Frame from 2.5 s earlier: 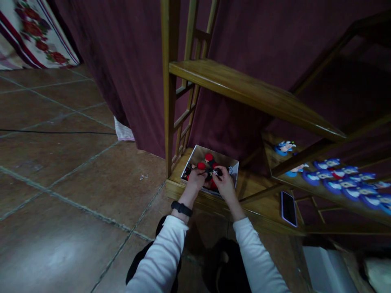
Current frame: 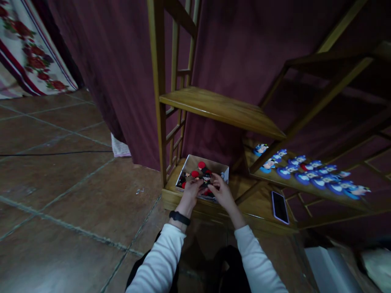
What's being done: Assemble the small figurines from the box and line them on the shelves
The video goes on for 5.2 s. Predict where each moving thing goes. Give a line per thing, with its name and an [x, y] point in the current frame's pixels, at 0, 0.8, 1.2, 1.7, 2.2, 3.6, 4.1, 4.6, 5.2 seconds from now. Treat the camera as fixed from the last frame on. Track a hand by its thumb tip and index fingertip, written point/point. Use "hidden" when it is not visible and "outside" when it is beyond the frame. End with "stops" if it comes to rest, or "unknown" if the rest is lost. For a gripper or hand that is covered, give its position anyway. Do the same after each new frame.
smiling black-haired figurine: [206, 181] [218, 209] [215, 219] [212, 192] [207, 66] hidden [190, 81] stops
left hand: [206, 180]/[204, 181] [218, 216]/[214, 217] [216, 225]/[212, 226] [210, 201]/[206, 192] [188, 186]/[186, 180] [190, 185]/[188, 184] [170, 171]/[171, 169] [172, 169]/[173, 168] [186, 173]/[186, 173]
right hand: [209, 187]/[211, 174] [218, 222]/[218, 219] [217, 244]/[216, 222] [202, 227]/[208, 194] [188, 82]/[201, 60] unknown

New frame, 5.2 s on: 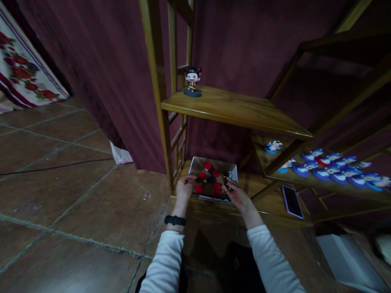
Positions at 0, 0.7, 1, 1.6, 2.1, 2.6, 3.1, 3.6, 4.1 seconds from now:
frowning black-haired figurine: [227, 184] [242, 177] [244, 176] [246, 175] [240, 180] [241, 182] [240, 180] [237, 181] [232, 184]
left hand: [195, 178]/[195, 177] [210, 182]/[212, 178] [214, 183]/[216, 177] [223, 182]/[223, 176] [224, 193]/[226, 189] [227, 196]/[230, 193] [224, 185]/[224, 184] stops
right hand: [229, 183]/[230, 181] [241, 177]/[242, 176] [240, 176]/[241, 175] [238, 176]/[240, 173] [235, 181]/[238, 176] [236, 182]/[239, 177] [232, 182]/[235, 176] [231, 183]/[232, 176] [228, 184]/[228, 177]

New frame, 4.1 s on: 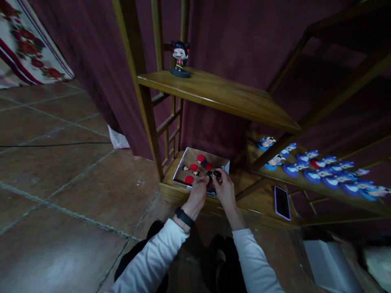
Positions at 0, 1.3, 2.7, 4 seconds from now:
frowning black-haired figurine: [216, 176] [206, 176] [201, 194] [163, 56]
dark round figurine base: [209, 177] [203, 185] [198, 200] hidden
left hand: [211, 176]/[212, 178] [204, 177]/[203, 177] [198, 196]/[194, 199] [179, 207]/[175, 208]
right hand: [214, 177]/[216, 170] [209, 180]/[209, 174] [197, 205]/[197, 196] [151, 74]/[163, 62]

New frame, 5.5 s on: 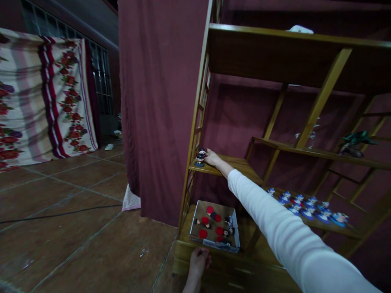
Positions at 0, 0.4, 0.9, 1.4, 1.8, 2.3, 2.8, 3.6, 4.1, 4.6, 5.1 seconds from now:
dark round figurine base: hidden hidden hidden hidden hidden hidden hidden [214, 225] [204, 217] [211, 220] [213, 220]
left hand: [210, 249]/[208, 253] [211, 248]/[208, 253] [213, 248]/[210, 253] [214, 248]/[211, 252] [206, 232]/[205, 232] [204, 217]/[204, 214] [203, 216]/[203, 213] [213, 221]/[212, 220] [202, 220]/[201, 217] [210, 221]/[208, 219] [214, 219]/[214, 217]
right hand: [198, 159]/[200, 151] [203, 167]/[202, 155] [198, 167]/[199, 154] [200, 166]/[200, 153] [236, 211]/[232, 205] [227, 233]/[228, 236] [224, 228]/[224, 226] [215, 221]/[216, 222] [217, 220]/[215, 215] [219, 221]/[220, 218] [219, 223]/[217, 219]

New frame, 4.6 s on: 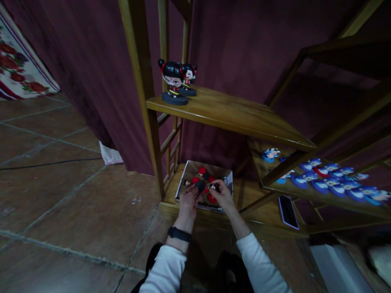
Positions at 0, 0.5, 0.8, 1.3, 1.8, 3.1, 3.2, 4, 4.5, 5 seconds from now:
small black-haired figurine: [213, 187] [212, 188] [210, 188] [207, 189] [205, 190] [199, 189] [200, 189] [202, 191] [205, 187] [207, 184]
left hand: [199, 188]/[197, 185] [204, 187]/[204, 185] [204, 187]/[204, 186] [201, 188]/[200, 189] [201, 189]/[200, 190] [197, 191]/[196, 191] [198, 192]/[197, 192] [201, 193]/[198, 193] [203, 191]/[202, 189] [212, 190]/[206, 184]
right hand: [210, 189]/[211, 184] [210, 190]/[208, 185] [210, 190]/[208, 185] [206, 190]/[204, 186] [206, 191]/[203, 187] [201, 192]/[201, 191] [201, 192]/[201, 192] [203, 193]/[203, 192] [208, 191]/[207, 184] [211, 189]/[209, 182]

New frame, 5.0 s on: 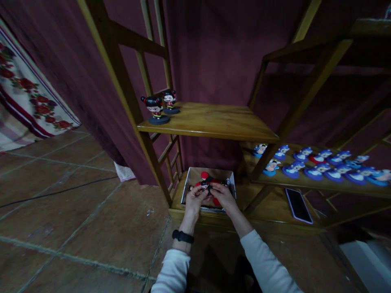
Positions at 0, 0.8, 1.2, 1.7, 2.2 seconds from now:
small black-haired figurine: [205, 186] [205, 190] [209, 194] [220, 209] [231, 251]
dark round figurine base: hidden hidden [208, 201] [214, 222] [220, 260]
left hand: [209, 192]/[205, 186] [208, 194]/[204, 191] [213, 206]/[206, 194] [226, 230]/[214, 206] [246, 286]/[225, 237]
right hand: [209, 190]/[207, 184] [209, 193]/[208, 186] [216, 202]/[212, 192] [228, 231]/[223, 217] [236, 280]/[232, 255]

